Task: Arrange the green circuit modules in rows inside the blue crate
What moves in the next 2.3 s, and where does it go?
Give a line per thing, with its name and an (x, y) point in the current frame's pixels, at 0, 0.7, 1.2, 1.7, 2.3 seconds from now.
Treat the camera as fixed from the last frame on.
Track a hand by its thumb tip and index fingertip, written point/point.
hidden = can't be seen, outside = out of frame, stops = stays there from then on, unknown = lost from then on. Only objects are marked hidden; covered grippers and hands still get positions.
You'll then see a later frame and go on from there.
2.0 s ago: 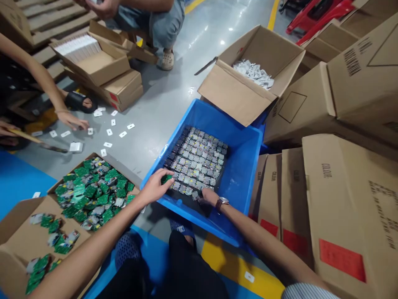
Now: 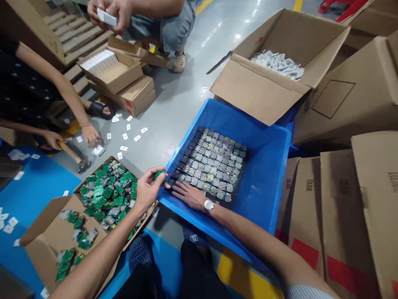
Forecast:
right hand: (181, 198)/(172, 192) (177, 191)/(170, 185) (184, 192)/(178, 183) (193, 196)/(188, 184) (209, 206)/(215, 205)

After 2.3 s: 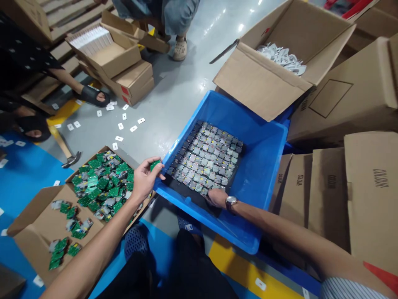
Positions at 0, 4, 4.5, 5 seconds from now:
left hand: (163, 162)/(160, 157) (156, 174)/(158, 172) (155, 174)/(156, 172) (122, 182)/(108, 174)

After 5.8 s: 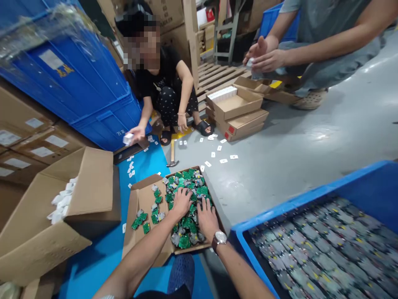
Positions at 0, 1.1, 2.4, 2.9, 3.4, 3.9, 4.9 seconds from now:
green circuit module: hidden hidden outside outside (290, 283) (252, 246) (253, 247)
left hand: (190, 200)/(193, 193) (180, 207)/(184, 199) (190, 199)/(186, 193) (191, 198)/(185, 190) (193, 194)/(185, 187) (231, 201)/(218, 189) (276, 236)/(257, 216)
right hand: (201, 213)/(198, 202) (209, 227)/(202, 224) outside outside unknown

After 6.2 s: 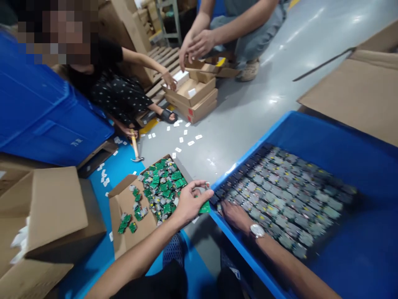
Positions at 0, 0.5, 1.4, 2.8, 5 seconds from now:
green circuit module: (220, 207) (220, 207) (227, 214) hidden hidden
left hand: (214, 190)/(207, 183) (211, 188)/(205, 182) (212, 189)/(209, 186) (178, 206)/(177, 201) (168, 217)/(167, 215)
right hand: (220, 209)/(221, 205) (223, 207)/(225, 205) (230, 218)/(227, 214) (236, 226)/(233, 219) (232, 217)/(227, 216)

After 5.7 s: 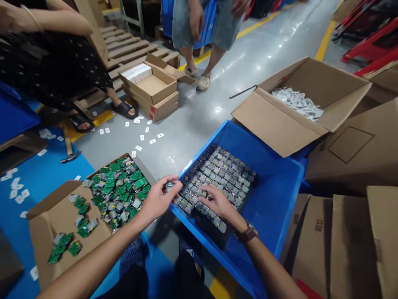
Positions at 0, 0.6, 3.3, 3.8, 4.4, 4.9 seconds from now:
blue plastic crate: (236, 199) (236, 199) (230, 195) (232, 193) (235, 187) (235, 187)
green circuit module: (168, 187) (159, 195) (162, 193) (163, 188) (207, 181) (211, 216)
green circuit module: hidden (196, 213) (204, 208) stops
left hand: (182, 182)/(179, 178) (175, 189)/(173, 188) (177, 195)/(175, 187) (176, 184)/(172, 177) (160, 166)/(170, 163) (144, 179)/(149, 182)
right hand: (198, 196)/(195, 189) (197, 214)/(194, 211) (279, 146)/(277, 145) (261, 147)/(270, 138) (198, 186)/(200, 187) (212, 217)/(212, 212)

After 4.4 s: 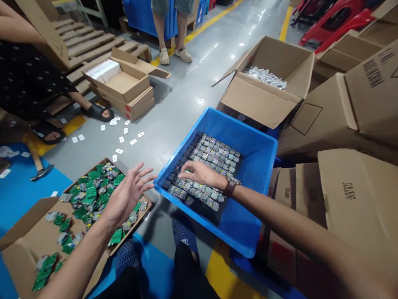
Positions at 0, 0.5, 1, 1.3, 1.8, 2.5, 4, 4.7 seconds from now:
green circuit module: (187, 173) (200, 205) (197, 202) hidden hidden hidden hidden hidden
green circuit module: hidden hidden hidden hidden hidden (137, 197) (203, 198) (206, 205)
green circuit module: hidden hidden hidden hidden hidden hidden (121, 187) (130, 188)
left hand: (131, 166)/(146, 162) (122, 182)/(130, 184) (128, 195)/(130, 196) (136, 213)/(136, 202) (136, 201)/(137, 189) (133, 203)/(138, 194) (126, 184)/(126, 183) (134, 188)/(132, 187)
right hand: (178, 179)/(181, 179) (201, 206)/(201, 201) (199, 203)/(198, 203) (182, 187)/(181, 186) (138, 211)/(137, 206) (137, 209)/(134, 207) (204, 199)/(204, 196) (205, 210)/(206, 209)

